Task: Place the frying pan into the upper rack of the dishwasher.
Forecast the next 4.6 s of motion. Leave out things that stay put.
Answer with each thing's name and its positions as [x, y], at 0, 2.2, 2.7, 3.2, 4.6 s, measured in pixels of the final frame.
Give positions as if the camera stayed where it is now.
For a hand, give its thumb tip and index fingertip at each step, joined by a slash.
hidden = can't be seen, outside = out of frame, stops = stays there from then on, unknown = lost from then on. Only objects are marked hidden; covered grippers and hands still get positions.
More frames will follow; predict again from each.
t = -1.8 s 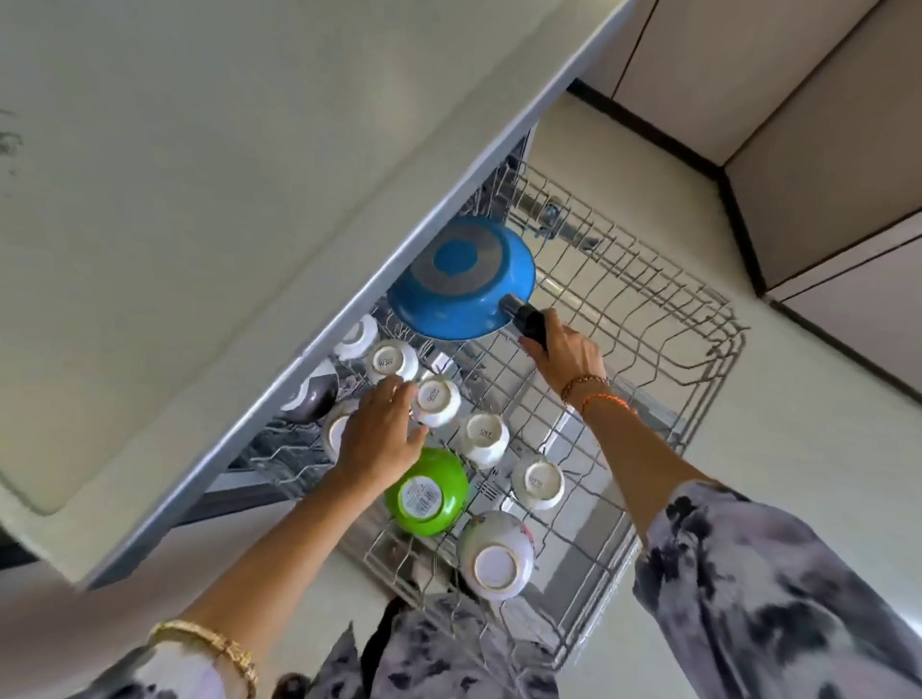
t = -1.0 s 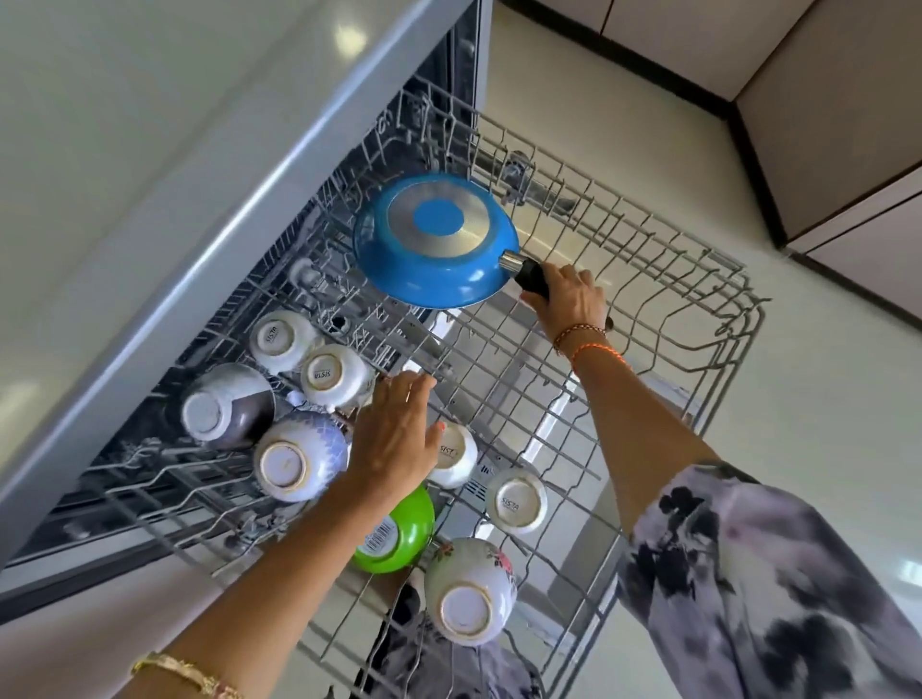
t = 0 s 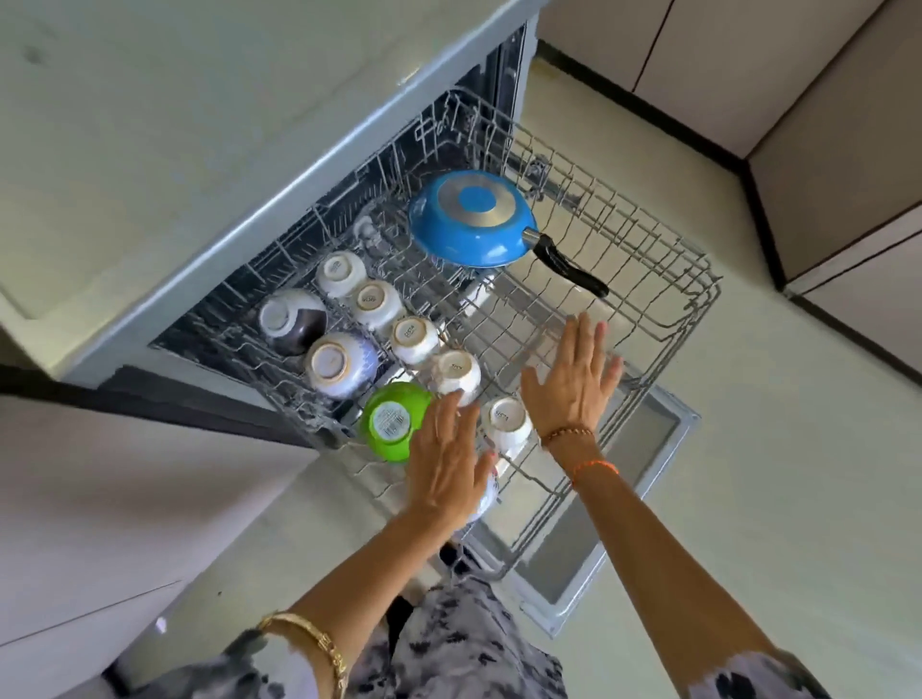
upper dishwasher wire rack: [468, 317] [430, 278] [365, 257] [359, 259] [309, 209]
left hand: [491, 476]/[474, 431] [449, 505]/[441, 441] [379, 413]/[364, 360] [354, 390]/[354, 340] [339, 297]/[318, 230]
right hand: [532, 362]/[578, 311] [514, 397]/[508, 413] [434, 332]/[434, 342] [396, 337]/[395, 335] [391, 214]/[419, 196]

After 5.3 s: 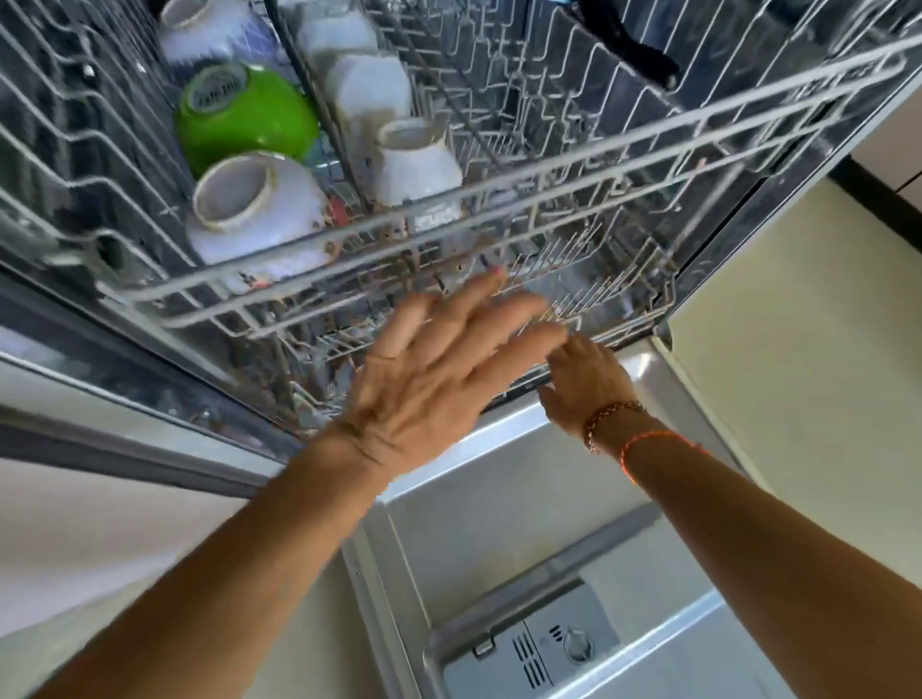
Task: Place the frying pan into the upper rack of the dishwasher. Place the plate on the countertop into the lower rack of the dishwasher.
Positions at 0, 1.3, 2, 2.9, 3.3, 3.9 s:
lower dishwasher wire rack: [504, 303] [572, 497] [634, 613] [652, 659] stops
left hand: [487, 327]/[549, 297] outside outside unknown
right hand: [538, 377]/[535, 319] outside/[707, 673] outside unknown

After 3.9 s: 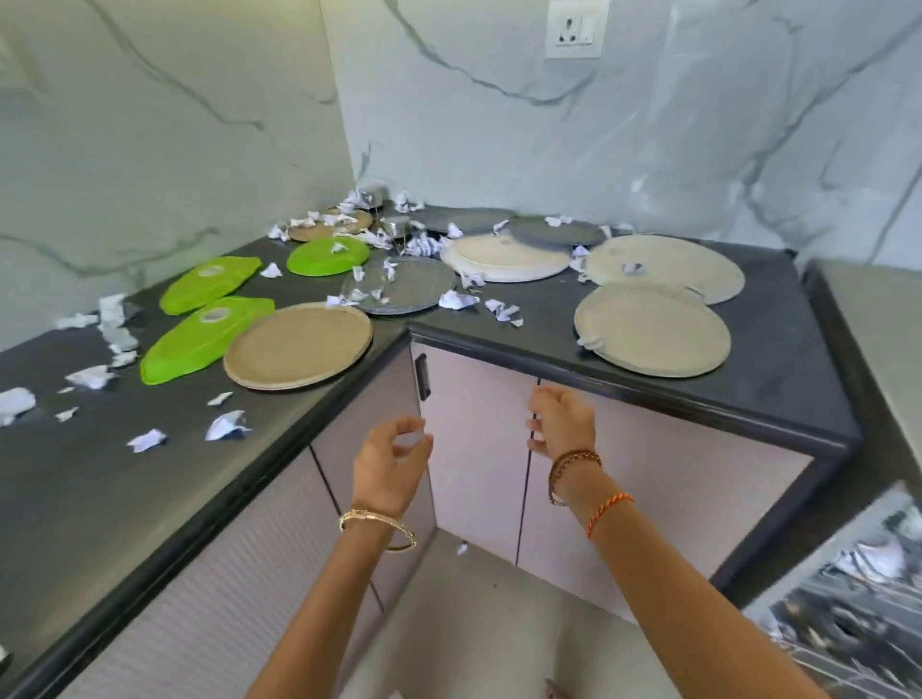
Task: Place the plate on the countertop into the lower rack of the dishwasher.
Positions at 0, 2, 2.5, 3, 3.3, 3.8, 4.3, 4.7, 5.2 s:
cream speckled plate: [651, 329] [499, 215] [480, 207] [509, 197] [555, 188] [648, 203] [878, 302] outside outside
small dark gray speckled plate: [558, 232] [558, 232] [564, 220] [624, 159] [655, 146] [797, 154] outside outside outside
left hand: [426, 431]/[424, 419] [458, 209]/[466, 206] [444, 200]/[450, 200] [473, 181]/[478, 185] [524, 168]/[526, 172] [619, 165]/[618, 173] [825, 215]/[803, 227] outside outside
right hand: [533, 395]/[530, 392] [587, 237]/[582, 239] [564, 227]/[575, 237] [657, 155]/[652, 149] [685, 134]/[692, 123] [871, 159]/[874, 155] outside unknown

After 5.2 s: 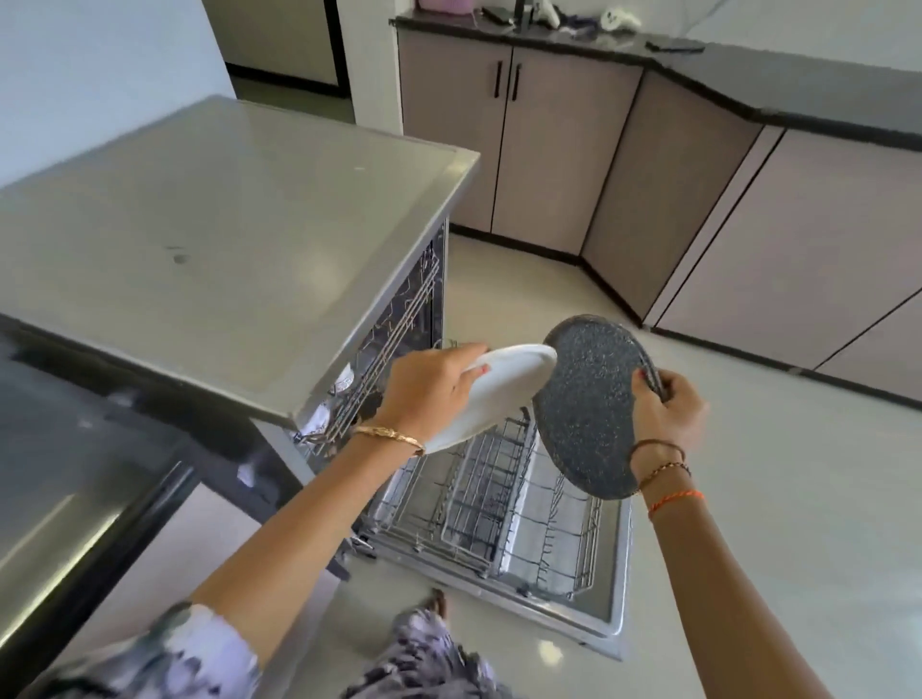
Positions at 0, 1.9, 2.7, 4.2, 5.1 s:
cream speckled plate: [483, 393] [414, 459] [402, 507] [414, 508] [407, 500]
small dark gray speckled plate: [596, 406] [475, 452] [465, 463] [456, 443] [459, 445]
left hand: [492, 369]/[486, 360] [415, 451]/[420, 459] [393, 543]/[408, 531] [415, 525]/[414, 524] [395, 526]/[404, 521]
right hand: [642, 368]/[646, 369] [489, 449]/[487, 438] [477, 459]/[476, 450] [467, 436]/[467, 427] [473, 436]/[472, 429]

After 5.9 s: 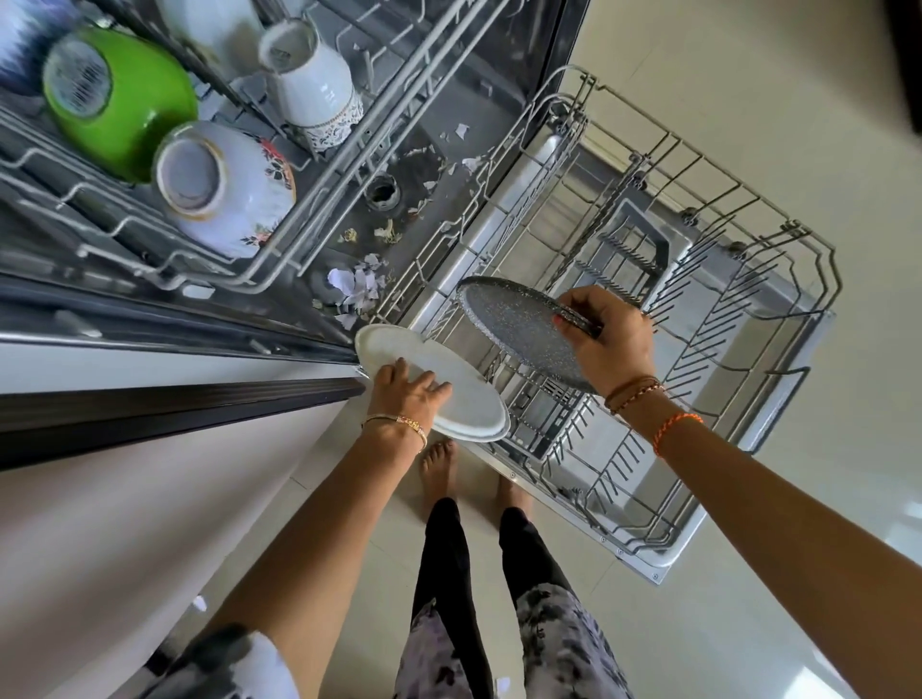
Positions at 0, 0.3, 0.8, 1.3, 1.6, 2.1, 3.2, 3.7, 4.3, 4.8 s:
cream speckled plate: [432, 382] [436, 379] [432, 386] [427, 392] [425, 394] [422, 404] [424, 424] stops
small dark gray speckled plate: [533, 333] [509, 323] [458, 325] [431, 342] [440, 350] [444, 363] hidden hidden hidden hidden
left hand: [414, 387]/[446, 371] [424, 384]/[447, 366] [413, 425]/[430, 348] [408, 442]/[379, 356] [406, 435]/[349, 372] [412, 418]/[359, 372] unknown
right hand: [559, 314]/[558, 297] [534, 302]/[529, 284] [496, 318]/[490, 296] [473, 351]/[451, 333] [473, 372]/[448, 336] [455, 406]/[470, 372] unknown

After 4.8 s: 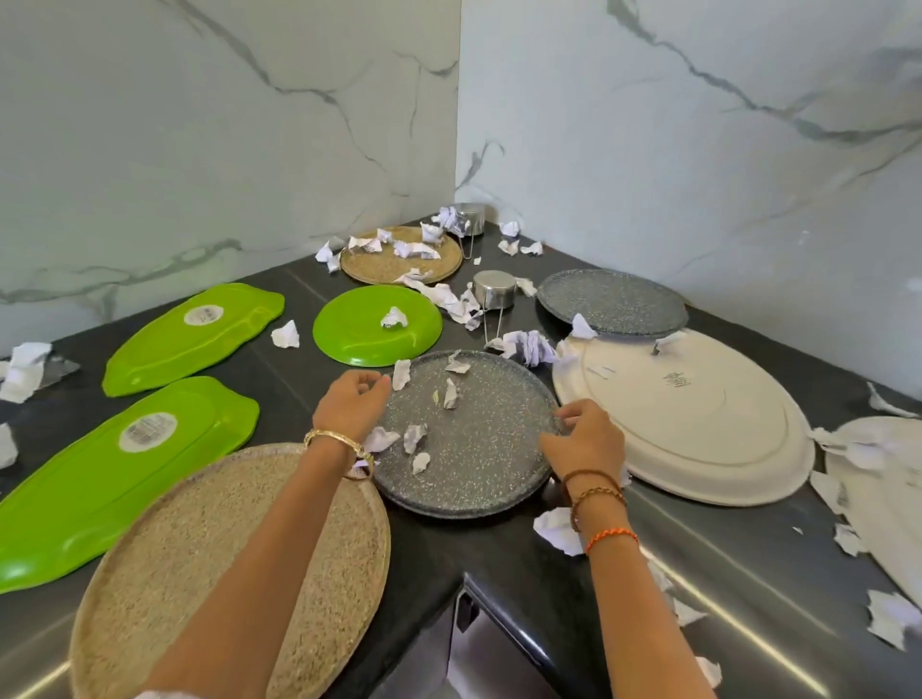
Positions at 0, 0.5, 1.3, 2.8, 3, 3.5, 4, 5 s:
large dark gray speckled plate: [464, 432] [458, 371] [417, 338] [919, 502] outside hidden hidden hidden
large tan speckled plate: [230, 584] [230, 584] [253, 594] [565, 278] [769, 398] hidden hidden outside
left hand: [384, 374]/[381, 376] [296, 382]/[292, 373] [299, 483]/[291, 429] [470, 288]/[482, 302] [616, 346]/[621, 361] unknown
right hand: [547, 433]/[558, 411] [533, 314]/[525, 334] [479, 307]/[481, 272] outside outside unknown

